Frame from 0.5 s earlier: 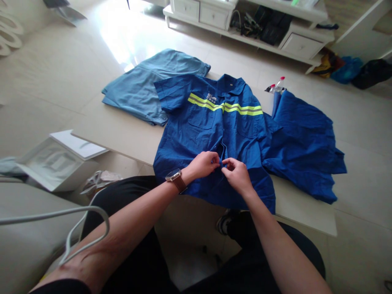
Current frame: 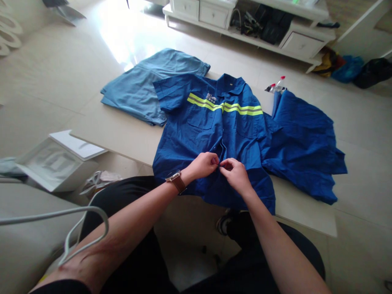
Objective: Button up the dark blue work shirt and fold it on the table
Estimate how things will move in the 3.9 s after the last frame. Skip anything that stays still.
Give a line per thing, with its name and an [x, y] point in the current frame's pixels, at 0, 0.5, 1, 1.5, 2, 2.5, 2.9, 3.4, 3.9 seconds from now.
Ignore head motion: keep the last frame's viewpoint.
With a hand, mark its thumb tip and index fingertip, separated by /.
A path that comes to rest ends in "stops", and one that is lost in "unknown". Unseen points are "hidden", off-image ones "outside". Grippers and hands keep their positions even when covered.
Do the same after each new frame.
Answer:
dark blue work shirt with reflective stripes: [217, 137] [217, 137] [217, 137] [217, 138] [217, 137] [217, 137] [216, 141] [216, 146] [216, 145]
left hand: [216, 166]/[219, 167] [227, 163]/[218, 167] [222, 162]/[219, 166] [220, 162]/[218, 164] [220, 161]/[218, 164] [217, 171]/[215, 171] [215, 184]/[213, 184] [213, 193]/[212, 193] [215, 167]/[215, 163]

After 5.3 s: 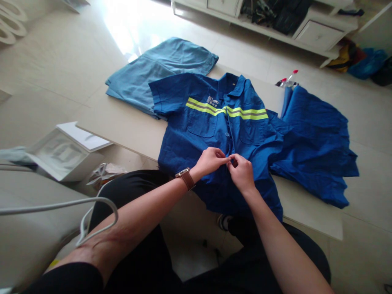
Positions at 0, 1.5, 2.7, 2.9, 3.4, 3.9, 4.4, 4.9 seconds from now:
left hand: [228, 159]/[226, 160] [222, 176]/[223, 176] [221, 155]/[223, 151] [223, 152]/[223, 151] [222, 156]/[227, 152] [222, 157]/[227, 154] [228, 154]/[226, 152] [226, 156]/[226, 152]
right hand: [228, 161]/[226, 161] [232, 160]/[226, 155] [232, 159]/[226, 155] [228, 157]/[227, 156] [228, 156]/[227, 153] stops

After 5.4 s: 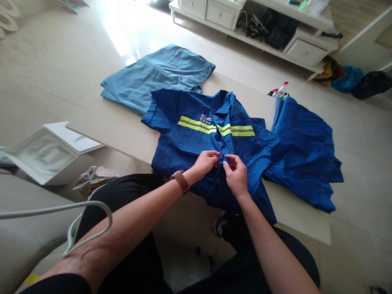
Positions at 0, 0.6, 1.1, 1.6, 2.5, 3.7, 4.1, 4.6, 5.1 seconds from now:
dark blue work shirt with reflective stripes: [215, 152] [213, 152] [214, 152] [215, 152] [215, 153] [212, 159] stops
left hand: [221, 160]/[223, 158] [219, 165]/[220, 162] [218, 161]/[222, 160] [225, 158]/[223, 159] [221, 164]/[224, 159] [215, 175]/[218, 172] [216, 163]/[218, 158] [216, 159]/[218, 157] [219, 159]/[219, 155]

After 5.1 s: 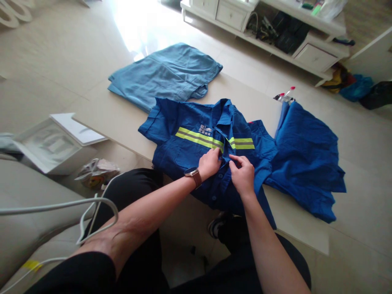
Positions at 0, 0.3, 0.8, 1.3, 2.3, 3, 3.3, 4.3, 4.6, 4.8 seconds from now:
dark blue work shirt with reflective stripes: [215, 161] [215, 161] [215, 161] [215, 162] [214, 162] [214, 162] [214, 162] [214, 163] [214, 166] [213, 171]
left hand: [221, 160]/[220, 156] [220, 160]/[221, 156] [219, 159]/[221, 160] [220, 161]/[224, 162] [228, 155]/[226, 156] [234, 155]/[228, 157] [233, 155]/[226, 157] [227, 163]/[228, 155] [226, 171]/[225, 164] [223, 178]/[222, 173]

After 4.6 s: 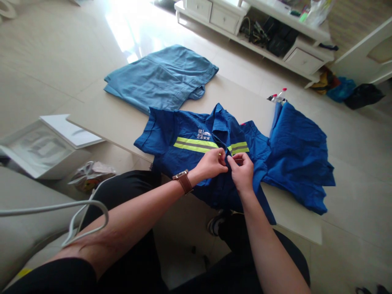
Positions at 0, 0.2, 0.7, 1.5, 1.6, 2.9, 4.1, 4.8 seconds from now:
left hand: [225, 169]/[224, 162] [223, 177]/[222, 171] [222, 180]/[224, 170] [212, 161]/[213, 159] [213, 160]/[214, 157] [220, 147]/[222, 147] [226, 144]/[224, 144] [230, 146]/[226, 145]
right hand: [228, 156]/[232, 159] [228, 161]/[229, 160] [230, 161]/[224, 159] [221, 155]/[223, 157] [219, 155]/[221, 156] [229, 150]/[225, 147] [229, 149]/[223, 148] [230, 147]/[229, 149]

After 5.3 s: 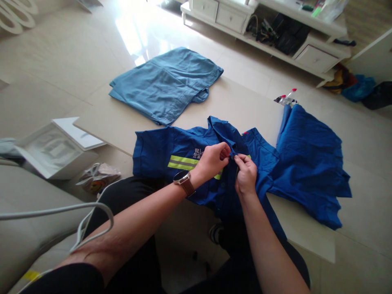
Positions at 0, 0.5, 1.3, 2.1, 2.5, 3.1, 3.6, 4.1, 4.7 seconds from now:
dark blue work shirt with reflective stripes: [219, 177] [216, 172] [204, 174] [232, 157] [230, 161] [224, 157] [222, 160] [218, 160] [218, 162]
left hand: [227, 159]/[230, 155] [174, 138]/[167, 129] [134, 130]/[136, 125] [216, 83]/[215, 62] [208, 178]/[217, 163] [229, 174]/[231, 163] [234, 158]/[237, 145] [233, 160]/[237, 147] [207, 129]/[207, 118]
right hand: [234, 155]/[235, 157] [260, 159]/[260, 157] [256, 154]/[260, 151] unknown

